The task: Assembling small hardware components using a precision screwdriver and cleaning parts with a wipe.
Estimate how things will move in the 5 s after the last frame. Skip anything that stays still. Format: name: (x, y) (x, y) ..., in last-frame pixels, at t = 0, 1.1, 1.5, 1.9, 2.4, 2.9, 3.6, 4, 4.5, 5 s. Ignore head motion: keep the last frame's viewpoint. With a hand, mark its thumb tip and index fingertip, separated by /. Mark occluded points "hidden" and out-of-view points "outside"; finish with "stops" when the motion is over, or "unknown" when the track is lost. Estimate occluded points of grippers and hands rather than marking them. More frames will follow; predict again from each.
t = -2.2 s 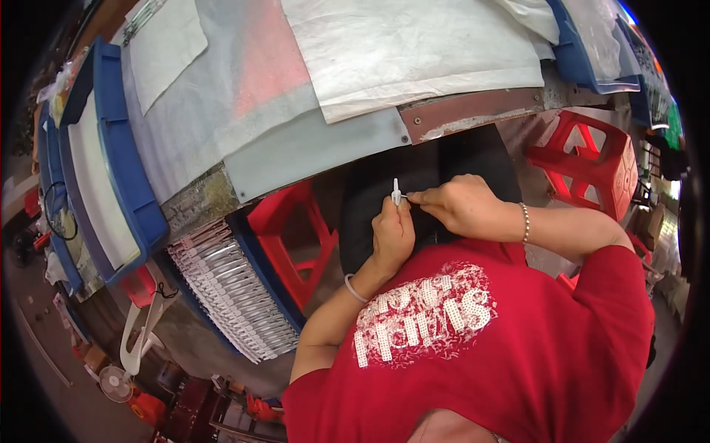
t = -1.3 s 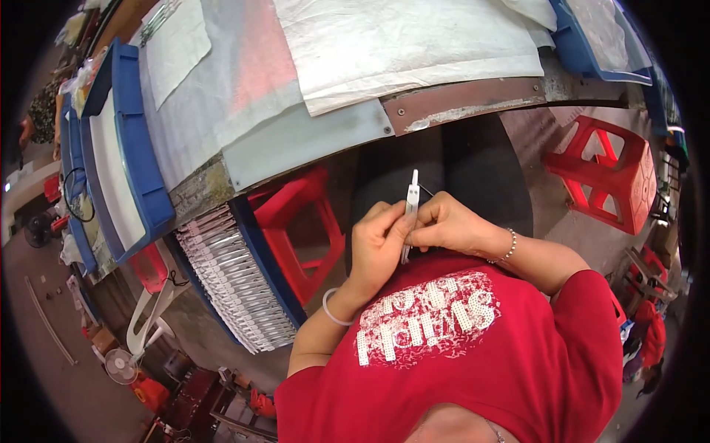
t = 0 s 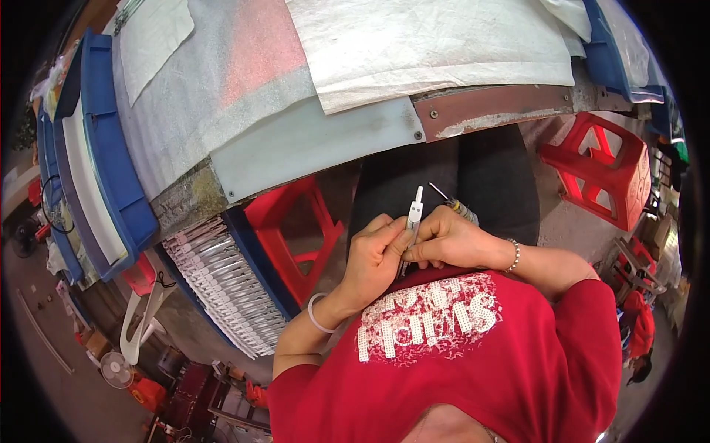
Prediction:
metal drafting compass with white head: (412, 228) (400, 222) (401, 233) (398, 231) (395, 215) (385, 218) (400, 225) (399, 231) (396, 234) (394, 238)
crumpled white wipe: (569, 16) (569, 16) (569, 16) (569, 16) (569, 16) (569, 16) (411, 182) (397, 202) (396, 204) outside
left hand: (409, 233)/(413, 224) (397, 224)/(402, 212) (398, 240)/(400, 234) (394, 239)/(402, 224) (379, 219)/(412, 226) (379, 227)/(396, 218) (402, 233)/(395, 216) (400, 240)/(396, 225) (399, 246)/(399, 233) (394, 245)/(416, 245)
right hand: (405, 254)/(418, 263) (394, 244)/(401, 253) (395, 260)/(403, 268) (397, 259)/(407, 266) (409, 239)/(414, 247) (562, 82)/(559, 60) (436, 204)/(420, 192) (428, 215)/(414, 206) (424, 226)/(410, 216) (594, 42)/(595, 9)

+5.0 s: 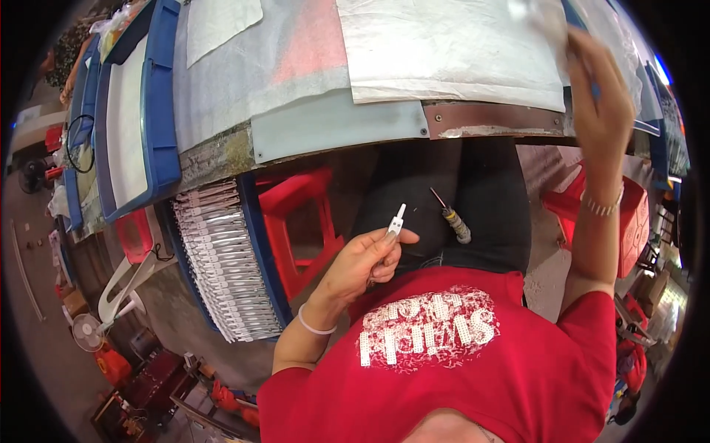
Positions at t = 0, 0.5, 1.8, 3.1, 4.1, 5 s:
metal drafting compass with white head: (393, 231) (404, 221) (409, 220) (409, 216) (409, 213) (400, 212)
small precision screwdriver: (451, 217) (449, 213) (437, 224) (435, 218) (438, 219) (429, 222)
left hand: (392, 237)/(412, 241) (407, 224)/(422, 232) (416, 224)/(411, 229) (415, 221)/(412, 226) (414, 217)/(412, 220) (407, 218)/(413, 229)
right hand: (572, 63)/(571, 34) (451, 227)/(446, 198) (447, 244)/(432, 221) (445, 235)/(432, 214) (443, 237)/(426, 212) (446, 245)/(435, 223)

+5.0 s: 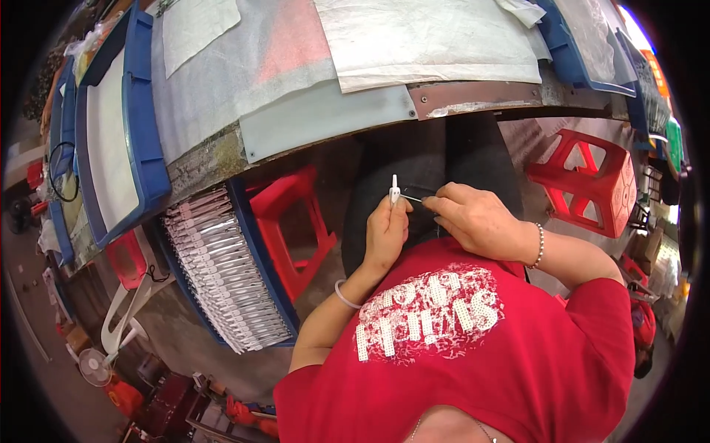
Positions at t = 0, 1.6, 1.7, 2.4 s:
small precision screwdriver: (425, 203) (424, 195) (423, 192) (449, 205)
left hand: (401, 202)/(408, 213) (402, 199)/(405, 203) (401, 199)/(404, 205) (384, 206)/(403, 202)
right hand: (444, 223)/(431, 202) (436, 212)/(420, 194) (436, 212)/(414, 194) (454, 204)/(442, 188)

